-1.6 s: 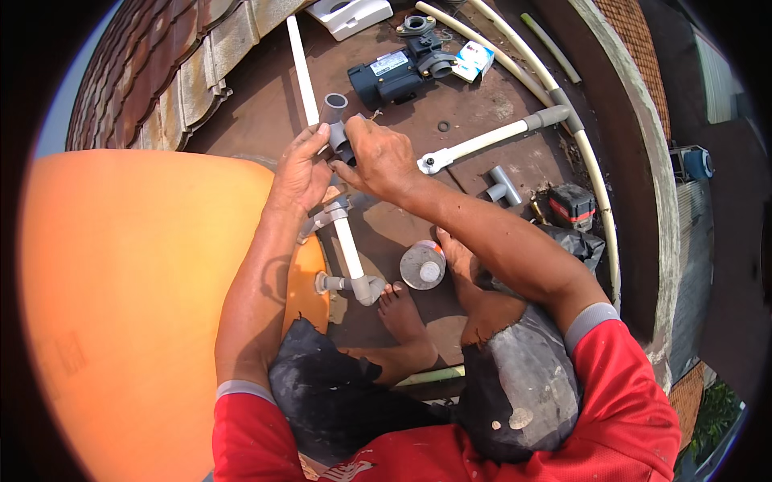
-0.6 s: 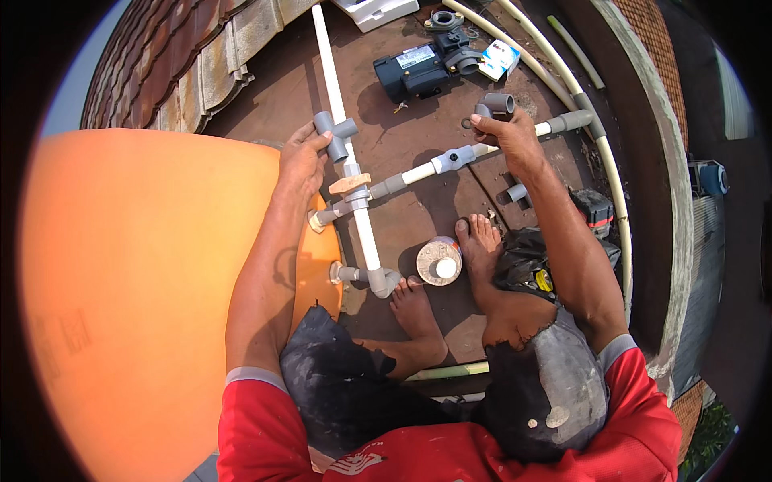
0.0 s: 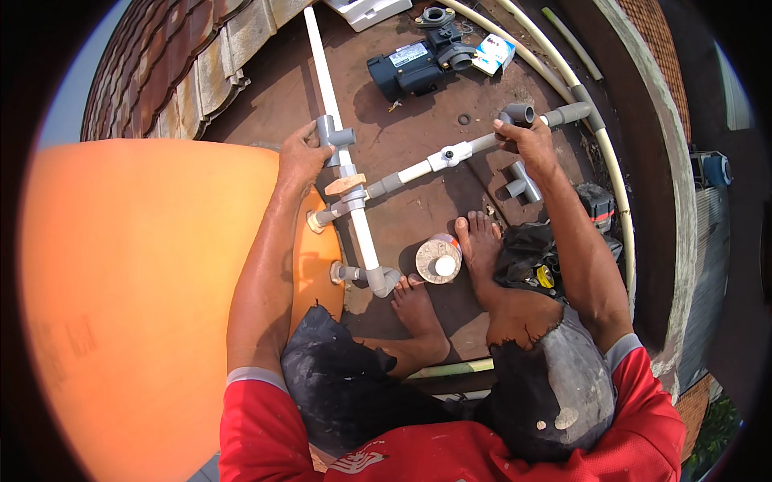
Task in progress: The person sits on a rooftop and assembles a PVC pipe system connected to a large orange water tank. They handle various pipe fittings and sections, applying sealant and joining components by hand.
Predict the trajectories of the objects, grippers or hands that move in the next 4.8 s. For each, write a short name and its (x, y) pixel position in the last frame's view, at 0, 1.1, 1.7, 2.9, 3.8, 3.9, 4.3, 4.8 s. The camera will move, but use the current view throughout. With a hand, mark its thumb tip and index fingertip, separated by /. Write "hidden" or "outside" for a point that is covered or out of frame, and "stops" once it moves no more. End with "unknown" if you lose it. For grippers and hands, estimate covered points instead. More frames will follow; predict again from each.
grey PVC elbow fitting: (516, 116) (485, 119) stops
left hand: (331, 144)/(318, 123) (333, 146)/(328, 132) (335, 145)/(328, 134) (338, 143)/(333, 135) (338, 147)/(335, 139) (338, 147)/(334, 139) stops
right hand: (496, 120)/(502, 119) (468, 124)/(488, 124) (473, 125)/(487, 126) stops

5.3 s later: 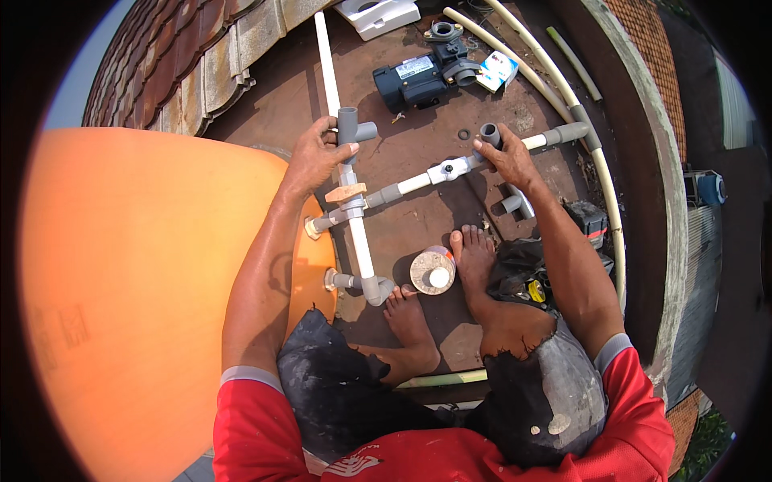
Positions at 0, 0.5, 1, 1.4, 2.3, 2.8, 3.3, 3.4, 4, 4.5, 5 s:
grey PVC tee fitting: (351, 131) (336, 136) (332, 139) (334, 139) (386, 129) (424, 134) (418, 140) (417, 142) (431, 139) (435, 139) (428, 141)
grey PVC elbow fitting: (489, 135) (489, 136) (485, 143) (484, 163) (473, 197) (481, 204) (481, 204) (481, 204) (481, 204) (481, 206) (490, 175)
left hand: (355, 146)/(346, 128) (340, 141)/(335, 140) (336, 142)/(336, 143) (337, 142)/(338, 142) (386, 150)/(375, 118) (406, 155)/(414, 123) (415, 148)/(414, 151) (411, 146)/(416, 147) (423, 142)/(425, 145) stops
right hand: (475, 142)/(486, 144) (475, 142)/(487, 143) (472, 152)/(486, 151) (475, 178)/(483, 165) (471, 209)/(480, 188) (435, 145)/(436, 144) (433, 144)/(430, 138) (431, 144)/(429, 138) (483, 146)/(485, 142) (479, 197)/(491, 191) (485, 188)/(497, 174)

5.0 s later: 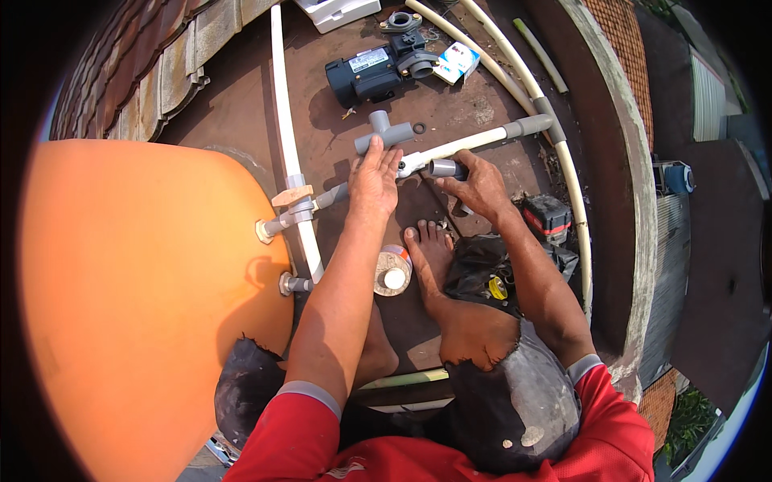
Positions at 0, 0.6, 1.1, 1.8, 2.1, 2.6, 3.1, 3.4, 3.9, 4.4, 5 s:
grey PVC tee fitting: (384, 135) (387, 128) (386, 128) (382, 127) (385, 128) (393, 125) (392, 127) (391, 126) (388, 131) (389, 130) (366, 136)
grey PVC elbow fitting: (449, 170) (436, 120) (436, 120) (435, 119) (436, 120) (443, 120) (440, 121) (441, 120) (438, 124) (438, 123) (416, 129)
left hand: (376, 135)/(378, 137) (378, 126)/(381, 133) (378, 125)/(378, 133) (375, 122)/(378, 126) (382, 123)/(380, 130) (392, 122)/(385, 125) (389, 124)/(386, 127) (389, 121)/(389, 124) (387, 126)/(387, 130) (386, 127)/(382, 131) (361, 133)/(361, 136)
right hand: (444, 183)/(457, 168) (434, 134)/(442, 112) (445, 141)/(437, 112) (443, 139)/(436, 108) (445, 140)/(436, 108) (449, 140)/(443, 109) (448, 139)/(442, 110) (448, 137)/(443, 108) (445, 140)/(438, 112) (442, 141)/(437, 112) (422, 145)/(418, 117)

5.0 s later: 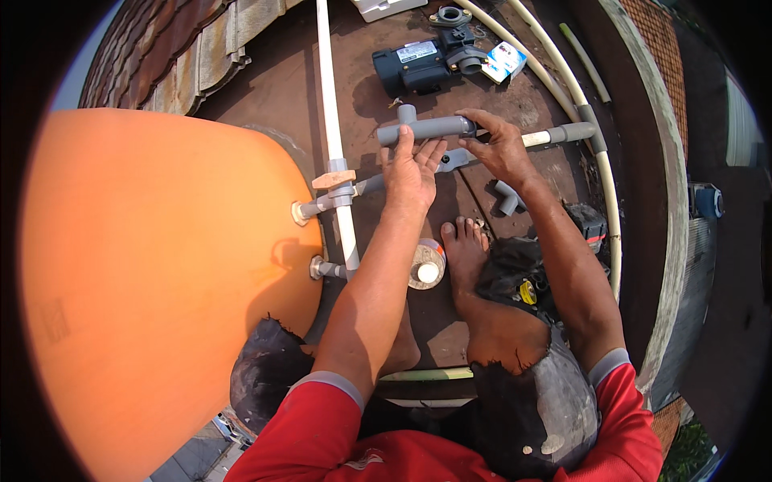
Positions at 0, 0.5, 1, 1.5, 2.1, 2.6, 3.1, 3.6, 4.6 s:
grey PVC tee fitting: (408, 129) (414, 133) (417, 126) (423, 130) (468, 206) (468, 222) (467, 221) (462, 218) (440, 194)
grey PVC elbow fitting: (458, 125) (463, 129) (467, 126) (477, 132) (510, 230) (510, 247) (510, 246) (507, 240) (498, 213)
black plastic bag: (515, 270) (515, 270) (515, 270) (515, 270) (543, 275) (535, 287) (537, 271) (537, 273) (571, 270)
left hand: (404, 125)/(402, 129) (424, 129)/(408, 129) (439, 125)/(424, 121) (458, 131)/(438, 123) (489, 220)/(477, 205) (490, 235)/(479, 218) (486, 234)/(482, 221) (478, 229)/(472, 214) (466, 204)/(461, 192)
right hand: (463, 142)/(460, 113) (469, 145)/(467, 117) (473, 143)/(471, 114) (478, 148)/(478, 120) (544, 300)/(539, 293) (546, 306)/(548, 288) (542, 279)/(537, 265) (513, 284)/(513, 278) (608, 299)/(588, 302)

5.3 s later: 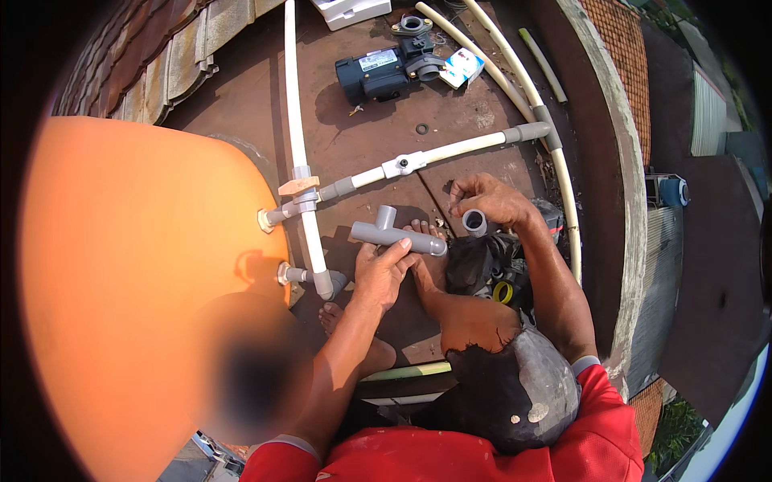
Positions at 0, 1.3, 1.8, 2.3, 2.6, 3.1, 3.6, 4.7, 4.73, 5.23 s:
grey PVC tee fitting: (382, 231) (368, 225) (365, 223) (362, 224) (363, 225) (367, 223) stops
grey PVC elbow fitting: (431, 245) (411, 235) (406, 233) (406, 230) (406, 232) (413, 229) (413, 229) (414, 232) (414, 232) (414, 226)
left hand: (403, 239)/(393, 225) (389, 230)/(378, 218) (385, 229)/(383, 221) (386, 231)/(383, 220) (387, 232)/(384, 221) (390, 230)/(393, 225) (394, 230)/(395, 225) stops
right hand: (455, 210)/(454, 208) (416, 247)/(415, 229) (415, 248)/(420, 235) (418, 242)/(418, 227) (418, 243)/(418, 227) (422, 240)/(418, 222) (421, 240)/(424, 224) stops

